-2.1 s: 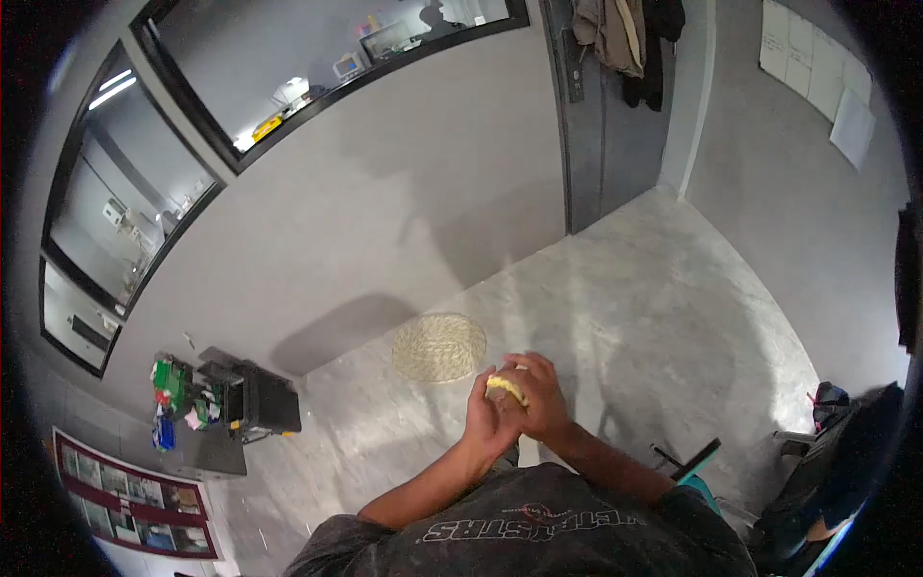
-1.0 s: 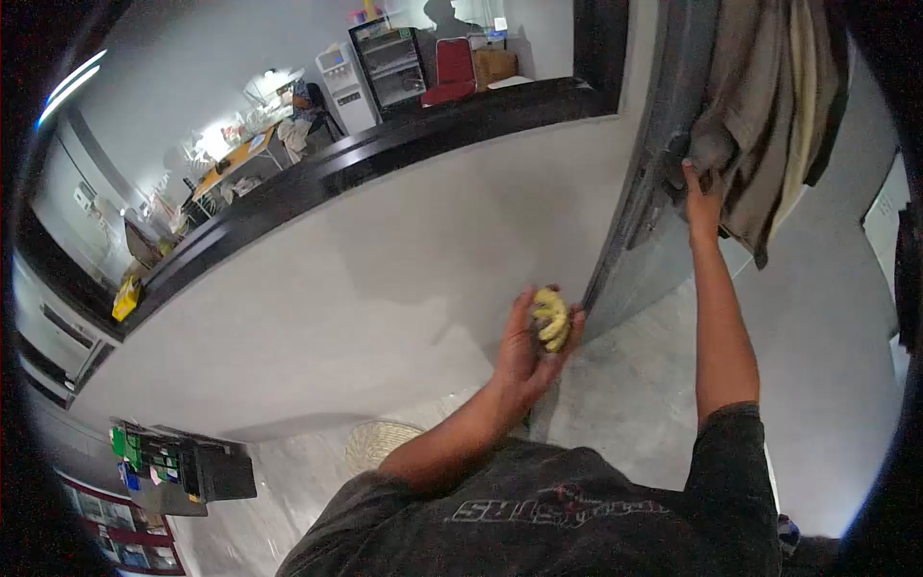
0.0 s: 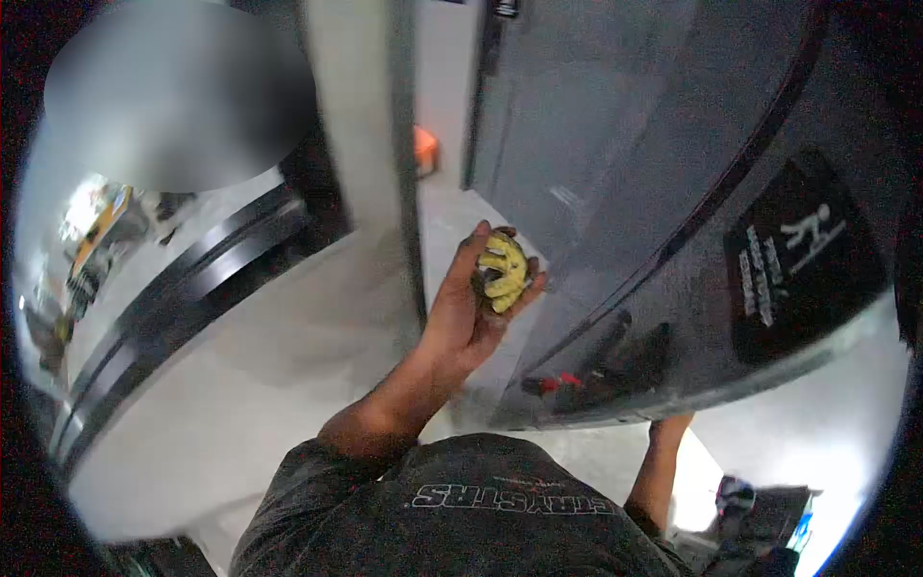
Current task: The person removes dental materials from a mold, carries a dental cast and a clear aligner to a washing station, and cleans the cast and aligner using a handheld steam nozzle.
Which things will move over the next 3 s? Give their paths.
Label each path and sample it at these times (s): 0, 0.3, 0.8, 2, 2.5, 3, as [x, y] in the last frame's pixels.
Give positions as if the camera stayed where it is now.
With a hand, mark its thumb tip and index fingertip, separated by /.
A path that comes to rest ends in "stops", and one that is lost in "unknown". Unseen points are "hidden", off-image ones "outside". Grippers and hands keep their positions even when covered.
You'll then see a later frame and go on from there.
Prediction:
yellow dental arch cast: [509, 265] [618, 207] [595, 160] [266, 115] [226, 196] [225, 243]
yellow dental cast with clear aligner: [496, 286] [607, 217] [586, 169] [272, 119] [233, 201] [234, 244]
dark gray door: [736, 274] [780, 380] [739, 424] hidden hidden hidden
left hand: [476, 226]/[506, 236] [597, 176]/[616, 188] [579, 137]/[591, 148] [251, 116]/[256, 116] [216, 203]/[219, 198] [220, 252]/[219, 246]
right hand: [662, 383]/[679, 371] [707, 441]/[711, 429] [742, 439]/[747, 439] [394, 114]/[393, 118] [381, 219]/[385, 222] [256, 196]/[256, 201]

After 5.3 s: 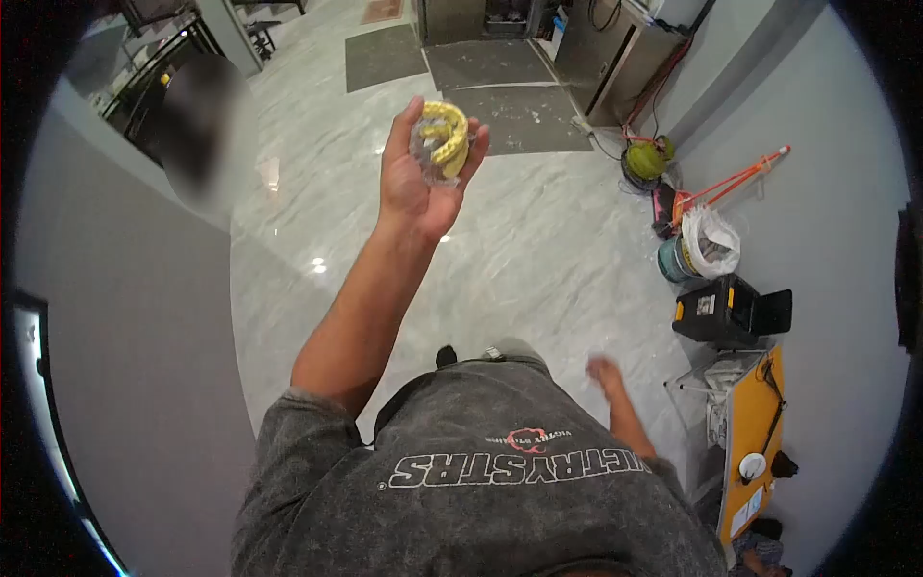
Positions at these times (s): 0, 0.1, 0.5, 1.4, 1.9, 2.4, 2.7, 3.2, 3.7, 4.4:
yellow dental arch cast: [453, 128] [427, 142] [398, 56] outside outside outside outside outside outside outside
yellow dental cast with clear aligner: [438, 150] [418, 160] [391, 73] outside outside outside outside stops
left hand: [414, 98]/[445, 109] [394, 121]/[421, 126] [372, 40]/[394, 45] outside outside outside outside outside outside outside
right hand: [595, 363]/[589, 364] [569, 419]/[569, 422] [566, 281]/[563, 289] outside outside outside outside outside outside outside

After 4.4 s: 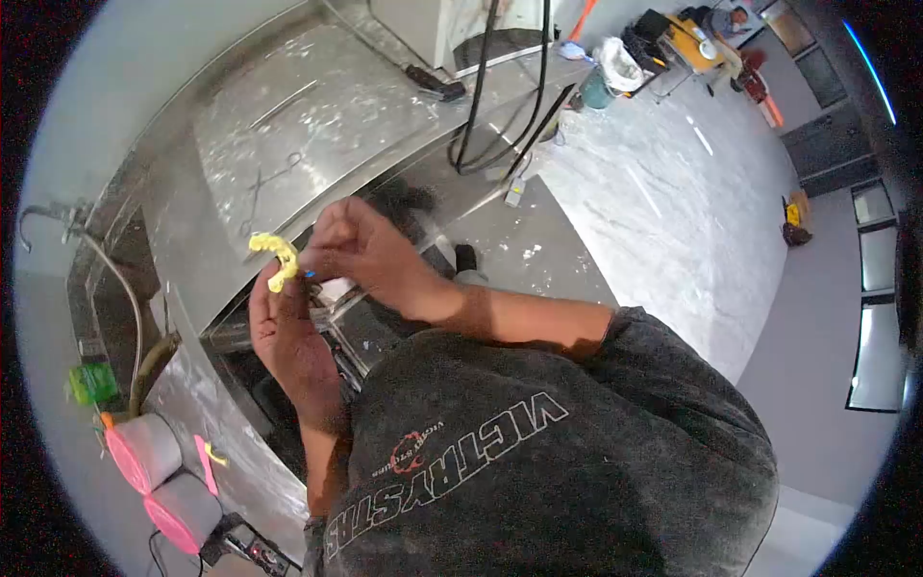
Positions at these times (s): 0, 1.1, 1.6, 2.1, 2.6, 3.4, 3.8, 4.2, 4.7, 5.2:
yellow dental arch cast: [278, 258] [268, 370] [319, 287] [365, 297] [364, 299] [218, 190] [189, 318] [176, 290] [169, 261] [170, 256]
white handheld steam nozzle: hidden hidden hidden hidden outside [370, 31] [267, 140] [243, 175] [232, 166] [234, 197]
left hand: [287, 289]/[270, 268] [272, 382]/[266, 379] [312, 304]/[308, 298] [361, 316]/[358, 308] [358, 313]/[353, 310] [206, 215]/[210, 214] [182, 343]/[187, 336] [175, 324]/[178, 312] [166, 299]/[171, 286] [170, 289]/[175, 279]
right hand: [316, 252]/[324, 232] outside outside outside outside [374, 54]/[342, 12] [274, 160]/[238, 134] [254, 204]/[205, 166] [251, 198]/[185, 155] [256, 218]/[186, 190]

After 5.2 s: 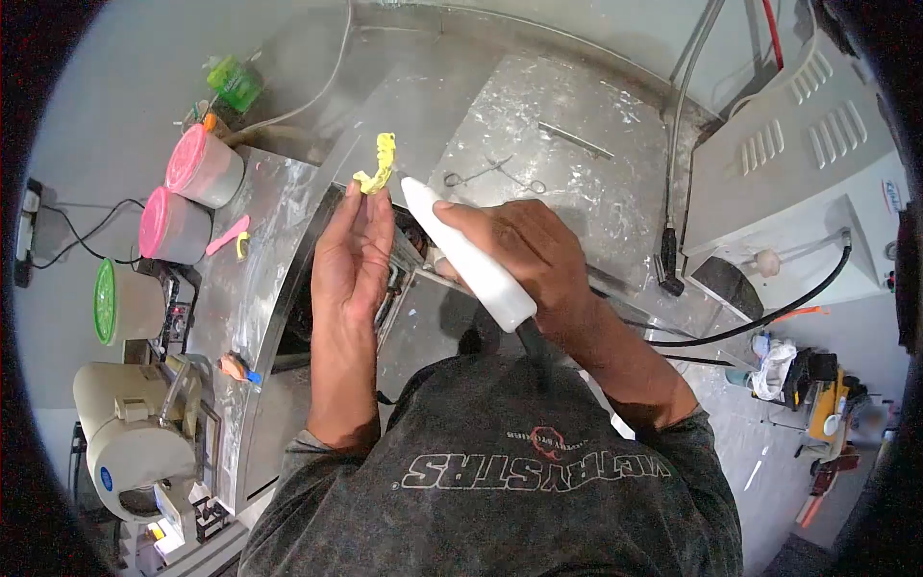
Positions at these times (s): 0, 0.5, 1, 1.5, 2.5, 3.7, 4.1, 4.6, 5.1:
yellow dental arch cast: [379, 166] [391, 165] [394, 168] [394, 165] [374, 159] [385, 172] [387, 170] [387, 172] [388, 199]
white handheld steam nozzle: [467, 254] [472, 253] [482, 244] [484, 235] [476, 245] [467, 246] [465, 246] [459, 251] [489, 215]
left hand: [353, 190]/[364, 182] [361, 188]/[374, 178] [362, 186]/[377, 178] [364, 184]/[377, 178] [361, 190]/[348, 183] [377, 205]/[355, 191] [377, 206]/[357, 190] [377, 205]/[356, 191] [357, 194]/[362, 178]
right hand: [462, 277]/[443, 203] [474, 279]/[450, 203] [482, 270]/[462, 191] [483, 268]/[464, 186] [464, 273]/[452, 199] [470, 273]/[448, 195] [477, 275]/[446, 197] [472, 276]/[440, 202] [470, 241]/[474, 168]

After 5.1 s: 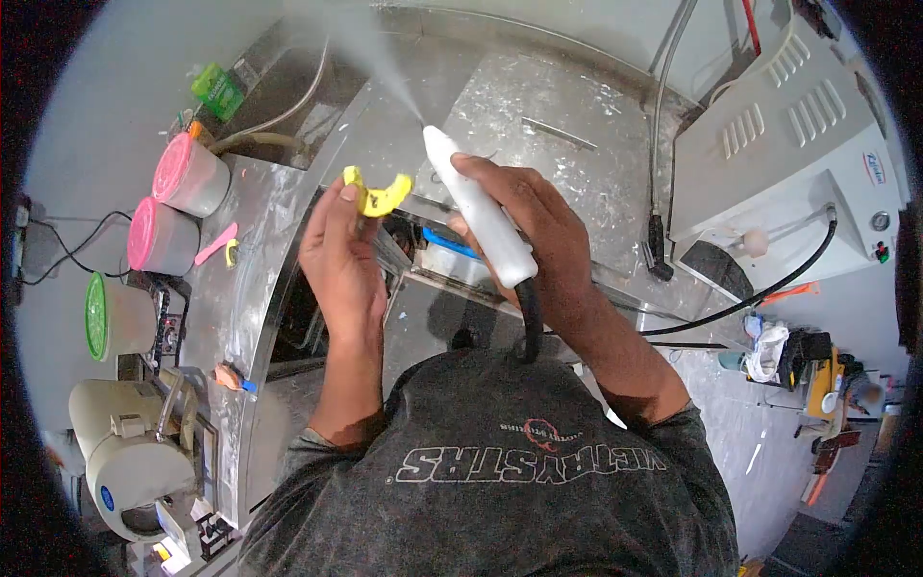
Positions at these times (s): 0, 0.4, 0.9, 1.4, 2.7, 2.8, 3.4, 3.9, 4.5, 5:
yellow dental arch cast: [376, 196] [398, 197] [406, 187] [403, 179] [408, 184] [405, 184] [413, 171] [420, 170] [385, 173] [389, 179]
white handheld steam nozzle: [479, 205] [493, 214] [479, 239] [471, 234] [475, 234] [490, 227] [484, 241] [484, 239] [488, 246] [477, 262]
left hand: [346, 193]/[350, 177] [376, 193]/[398, 178] [380, 193]/[400, 189] [379, 190]/[391, 191] [387, 199]/[391, 192] [386, 199]/[395, 192] [411, 205]/[409, 184] [408, 203]/[408, 190] [383, 209]/[362, 187] [378, 216]/[363, 192]
right hand: [461, 232]/[463, 159] [481, 238]/[484, 171] [483, 264]/[467, 197] [476, 257]/[456, 193] [464, 253]/[461, 193] [471, 252]/[473, 192] [473, 263]/[468, 206] [472, 261]/[464, 206] [480, 274]/[475, 204] [474, 301]/[452, 218]

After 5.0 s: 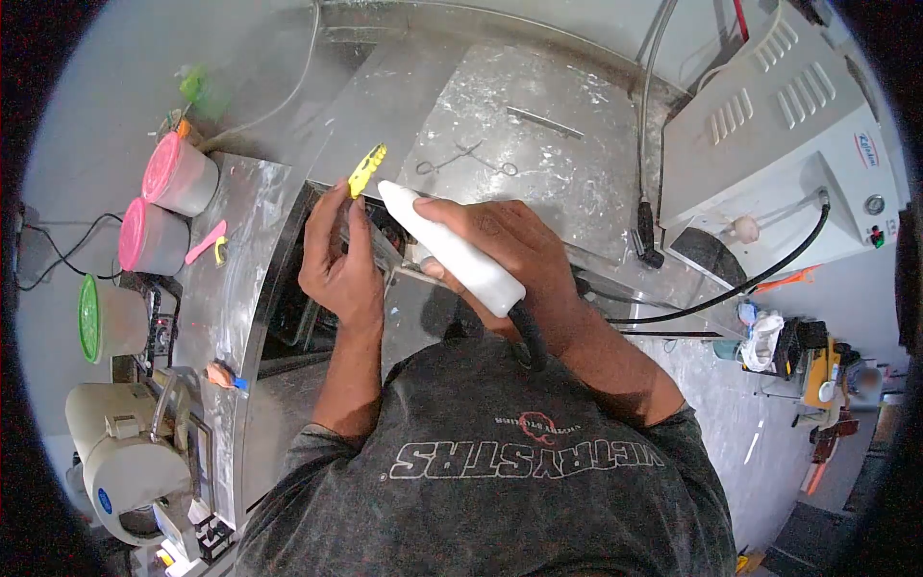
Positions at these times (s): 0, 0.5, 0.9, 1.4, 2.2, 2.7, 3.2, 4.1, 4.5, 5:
yellow dental arch cast: [366, 170] [364, 172] [363, 172] [354, 173] [348, 194] [357, 190] [373, 190] [358, 226] [358, 224] [365, 200]
white handheld steam nozzle: [451, 248] [452, 242] [455, 235] [465, 231] [479, 232] [473, 230] [478, 230] [459, 250] [446, 272] [550, 201]
left hand: [357, 208]/[340, 184] [353, 206]/[337, 185] [352, 208]/[331, 185] [349, 207]/[328, 187] [350, 205]/[300, 179] [340, 197]/[328, 177] [371, 195]/[370, 179] [310, 202]/[348, 205] [298, 203]/[340, 215] [342, 185]/[343, 183]
right hand: [451, 289]/[424, 204] [447, 281]/[428, 195] [441, 258]/[432, 192] [449, 253]/[441, 187] [459, 257]/[463, 186] [453, 259]/[450, 189] [460, 257]/[455, 189] [444, 282]/[433, 208] [436, 302]/[417, 233] [525, 218]/[540, 166]

